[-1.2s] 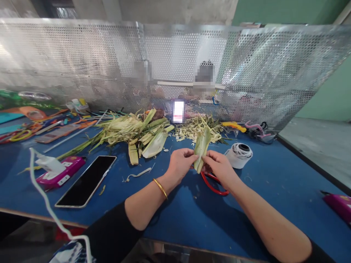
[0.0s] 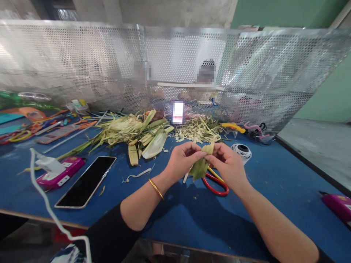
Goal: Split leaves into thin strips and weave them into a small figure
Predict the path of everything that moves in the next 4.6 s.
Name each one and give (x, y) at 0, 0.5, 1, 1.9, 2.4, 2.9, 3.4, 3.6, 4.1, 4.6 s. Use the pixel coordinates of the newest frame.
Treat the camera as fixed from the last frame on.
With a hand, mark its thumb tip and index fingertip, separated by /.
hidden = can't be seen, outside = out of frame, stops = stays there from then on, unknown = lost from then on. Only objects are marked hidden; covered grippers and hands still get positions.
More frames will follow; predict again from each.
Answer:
pale green corn husk: (201, 163) (202, 172) (201, 172) (195, 171) (197, 174) (201, 177) (201, 182) (200, 181) (201, 180) (197, 176)
left hand: (207, 153)/(201, 155) (204, 157)/(198, 157) (200, 156)/(195, 156) (200, 154)/(195, 157) (198, 157)/(198, 158) (200, 156)/(200, 159) (200, 156)/(201, 160) (199, 155)/(200, 161) (198, 154)/(198, 160) (196, 152)/(197, 156)
right hand: (204, 156)/(206, 153) (204, 157)/(209, 157) (204, 157)/(207, 155) (202, 161)/(206, 157) (201, 160)/(204, 157) (201, 156)/(204, 155) (201, 156)/(203, 157) (200, 156)/(203, 156) (203, 153)/(206, 154) (206, 149)/(205, 156)

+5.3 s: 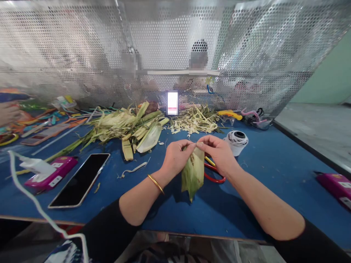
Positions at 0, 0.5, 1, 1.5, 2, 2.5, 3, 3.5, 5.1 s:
pale green corn husk: (194, 171) (199, 177) (198, 177) (197, 176) (195, 169) (195, 170) (195, 168) (203, 155) hidden
darker green husk piece: hidden hidden hidden hidden hidden hidden hidden (191, 168) (254, 152)
left hand: (195, 145)/(197, 150) (199, 146)/(197, 153) (196, 147)/(196, 154) (195, 145)/(195, 152) (191, 142)/(190, 151) (191, 141)/(190, 150) (191, 141)/(189, 151) (188, 139)/(187, 149) (196, 142)/(197, 141)
right hand: (197, 145)/(198, 145) (198, 148)/(199, 147) (196, 150)/(199, 149) (197, 148)/(199, 149) (195, 146)/(200, 150) (199, 144)/(200, 149) (200, 143)/(201, 148) (209, 139)/(210, 144) unknown

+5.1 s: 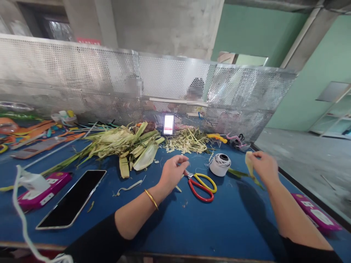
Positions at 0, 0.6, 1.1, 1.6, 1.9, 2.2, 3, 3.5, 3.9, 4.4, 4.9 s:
pale green corn husk: hidden (183, 172) (182, 171) (189, 161) (190, 158) (191, 154) (170, 160) (167, 159) (166, 155) (163, 156) (165, 158)
red and yellow scissors: (200, 185) (200, 185) (200, 185) (200, 185) (200, 185) (200, 185) (200, 185) (197, 184) (199, 172) (192, 184) (191, 182)
left hand: (189, 163)/(190, 161) (183, 165)/(180, 167) (188, 169)/(184, 173) (187, 172)/(181, 177) (182, 167)/(179, 172) (176, 161)/(174, 164) (174, 157)/(172, 162) (166, 156)/(166, 159) (163, 155)/(166, 155) (163, 155)/(166, 156) (167, 157)/(171, 157)

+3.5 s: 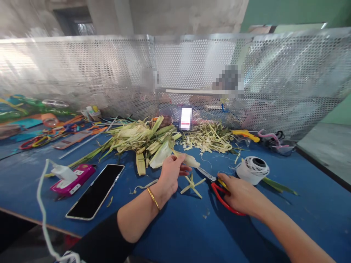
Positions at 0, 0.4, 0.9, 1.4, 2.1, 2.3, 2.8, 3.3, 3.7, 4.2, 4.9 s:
pale green corn husk: (186, 159) (184, 153) (181, 155) (183, 157) (197, 166) (210, 189) (211, 204) (205, 191) (188, 168) (186, 175) (202, 170)
red and yellow scissors: (220, 189) (225, 178) (216, 194) (215, 191) (224, 177) (228, 175) (231, 179) (231, 181) (234, 184) (230, 185) (227, 187)
left hand: (184, 155)/(184, 159) (181, 154)/(184, 154) (181, 154)/(185, 155) (185, 156)/(190, 157) (203, 169)/(201, 173) (221, 197)/(201, 198) (212, 221)/(200, 212) (219, 185)/(216, 188) (195, 160)/(197, 165) (200, 165)/(199, 171) (205, 172)/(202, 157)
right hand: (230, 193)/(217, 178) (218, 182)/(215, 165) (205, 193)/(204, 175) (203, 190)/(202, 176) (215, 178)/(216, 165) (217, 180)/(217, 164) (217, 180)/(216, 167) (215, 180)/(217, 167) (219, 183)/(217, 169) (215, 182)/(214, 178) (214, 168)/(213, 162)

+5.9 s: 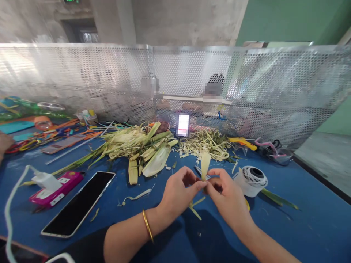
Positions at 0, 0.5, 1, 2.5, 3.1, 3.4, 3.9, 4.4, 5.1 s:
pale green corn husk: (205, 166) (193, 172) (194, 169) (200, 171) (203, 171) (210, 174) (205, 177) (200, 169) (210, 175)
left hand: (205, 183)/(196, 182) (195, 183)/(194, 173) (193, 174)/(194, 173) (203, 180)/(197, 184) (203, 179)/(199, 182) (202, 181)/(203, 182) (206, 180)/(201, 183) (204, 181)/(199, 184) (205, 181)/(204, 186)
right hand: (206, 181)/(208, 177) (204, 187)/(200, 184) (204, 189)/(193, 186) (203, 185)/(202, 186) (203, 183)/(202, 187) (204, 181)/(206, 184) (205, 181)/(209, 179) (207, 184)/(200, 183) (207, 181)/(206, 183)

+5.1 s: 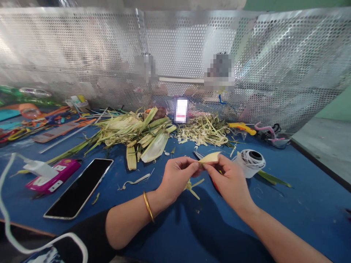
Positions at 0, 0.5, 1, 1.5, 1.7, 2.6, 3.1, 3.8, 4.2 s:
pale green corn husk: (209, 159) (200, 155) (201, 157) (208, 159) (208, 158) (202, 156) (204, 157) (198, 155) (201, 155)

